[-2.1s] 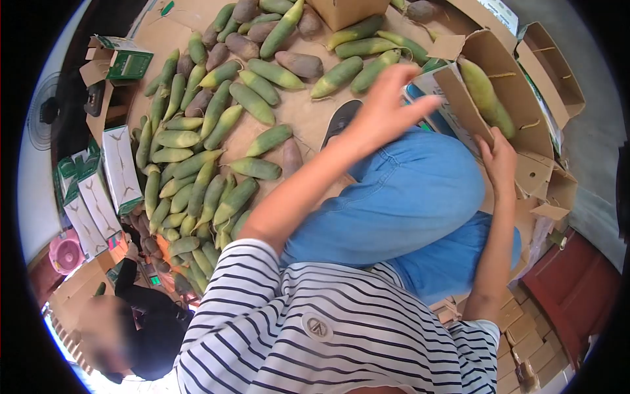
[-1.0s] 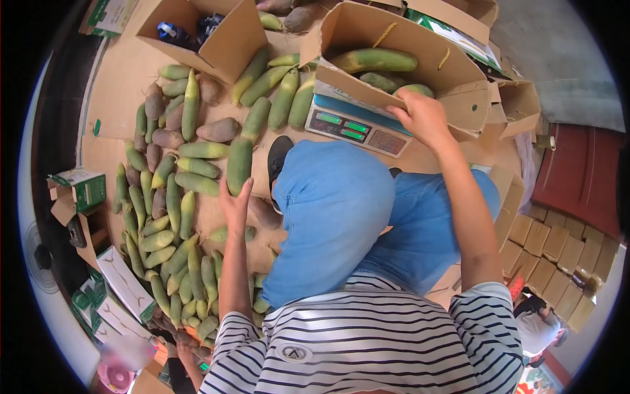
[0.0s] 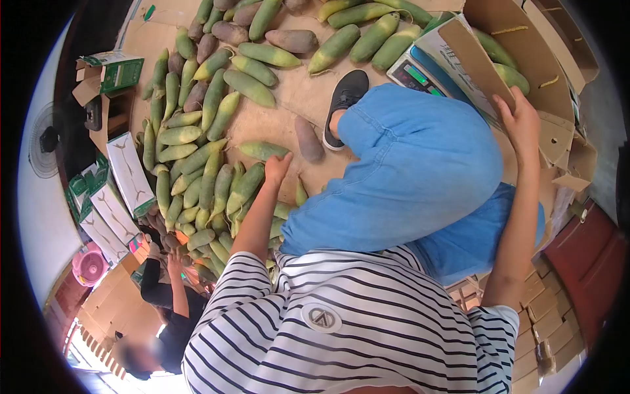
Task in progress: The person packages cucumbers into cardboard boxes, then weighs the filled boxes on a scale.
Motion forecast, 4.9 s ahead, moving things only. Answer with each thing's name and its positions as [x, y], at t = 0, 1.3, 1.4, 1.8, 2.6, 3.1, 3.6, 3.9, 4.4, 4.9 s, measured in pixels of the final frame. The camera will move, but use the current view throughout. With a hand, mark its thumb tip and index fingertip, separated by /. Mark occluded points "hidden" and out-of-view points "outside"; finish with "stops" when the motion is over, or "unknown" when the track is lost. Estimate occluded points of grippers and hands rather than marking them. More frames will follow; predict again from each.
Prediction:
stubby green radish: [264, 151] [534, 101] stops
purple radish: [308, 140] [308, 140] [308, 140] [302, 136] [524, 38] [501, 51] stops
thick green radish: [246, 187] [246, 187] [246, 187] [246, 187] [246, 187] [246, 187] [256, 175] [279, 144] [373, 63] [398, 54]
left hand: [293, 156]/[283, 160] [390, 51]/[379, 31] [340, 91]/[324, 79] [314, 132]/[298, 140] [517, 21]/[486, 1] [287, 200]/[279, 194] [253, 185]/[248, 172] [284, 160]/[269, 139] [368, 84]/[350, 43] [391, 1]/outside
right hand: [498, 97]/[508, 93] [503, 102]/[514, 103] [502, 102]/[513, 103] [502, 100]/[513, 100] [501, 100]/[512, 98] [497, 96]/[505, 87] [497, 96]/[507, 92] [501, 97]/[511, 96] [510, 103]/[519, 96] [509, 112]/[518, 103]

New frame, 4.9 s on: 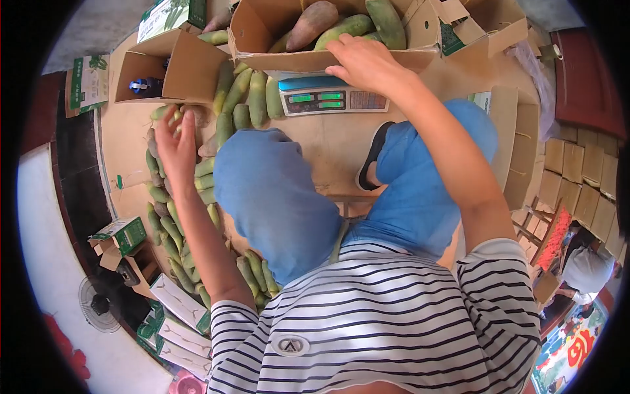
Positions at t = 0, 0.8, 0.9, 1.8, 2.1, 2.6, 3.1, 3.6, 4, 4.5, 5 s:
cardboard box with rope handles: [333, 34] [333, 34] [333, 34] [333, 34] [334, 23] [328, 30] [430, 79] [489, 203] stops
cardboard box with rope handles: [510, 138] [510, 138] [521, 154] [514, 71] [523, 77] [523, 77] [523, 77] [523, 77] [523, 77] [513, 84] [488, 102]
left hand: [186, 115]/[176, 106] [331, 94]/[331, 65] [329, 96]/[330, 67] [332, 84]/[332, 60] [327, 60]/[327, 40] [315, 62]/[318, 58] [434, 114]/[436, 114] [517, 154]/[527, 151] [377, 82]/[375, 65] [355, 94]/[349, 77] [347, 92]/[340, 75]
right hand: [332, 68]/[336, 51] [524, 97]/[538, 87] [516, 149]/[534, 140] [497, 64]/[503, 62] [450, 12]/outside outside [492, 85]/[498, 78] [505, 230]/[505, 235] [527, 162]/[531, 155] [483, 95]/[487, 96] [489, 140]/[492, 130]

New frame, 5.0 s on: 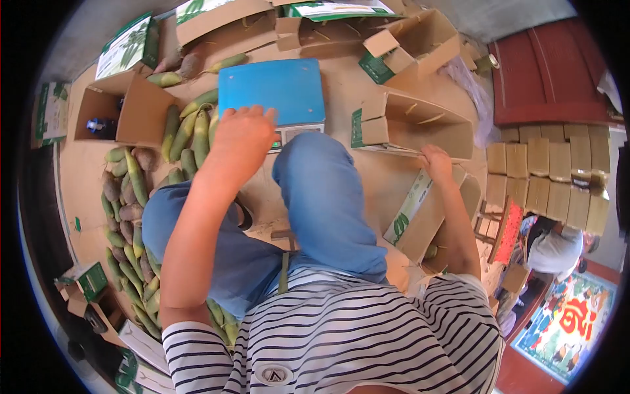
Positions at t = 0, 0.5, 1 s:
cardboard box with rope handles: [415, 125] [306, 59] [232, 84]
left hand: [274, 138]/[267, 123] [269, 145]/[271, 139] [259, 156]/[260, 141]
right hand: [420, 160]/[422, 150] [331, 88]/[332, 76] [258, 110]/[244, 88]

